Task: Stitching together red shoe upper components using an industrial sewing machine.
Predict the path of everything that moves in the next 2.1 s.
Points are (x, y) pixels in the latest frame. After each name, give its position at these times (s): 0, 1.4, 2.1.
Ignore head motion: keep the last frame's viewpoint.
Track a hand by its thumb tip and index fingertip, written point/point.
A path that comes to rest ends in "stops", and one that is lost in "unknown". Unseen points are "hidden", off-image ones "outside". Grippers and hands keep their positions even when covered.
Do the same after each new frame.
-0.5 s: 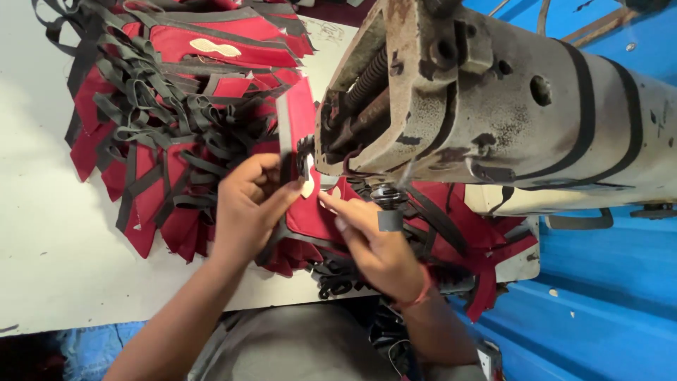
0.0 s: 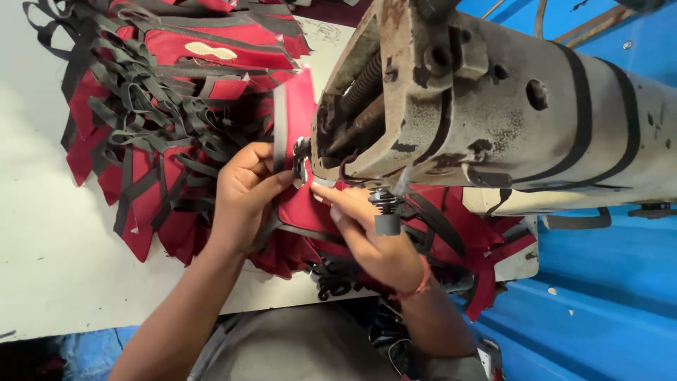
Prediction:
red shoe upper with grey trim and cream patch: (303, 166) (267, 166) (289, 207)
left hand: (290, 175)/(292, 155) (207, 124)/(270, 143) (279, 196)/(285, 182)
right hand: (335, 213)/(318, 185) (331, 204)/(340, 173) (273, 260)/(279, 226)

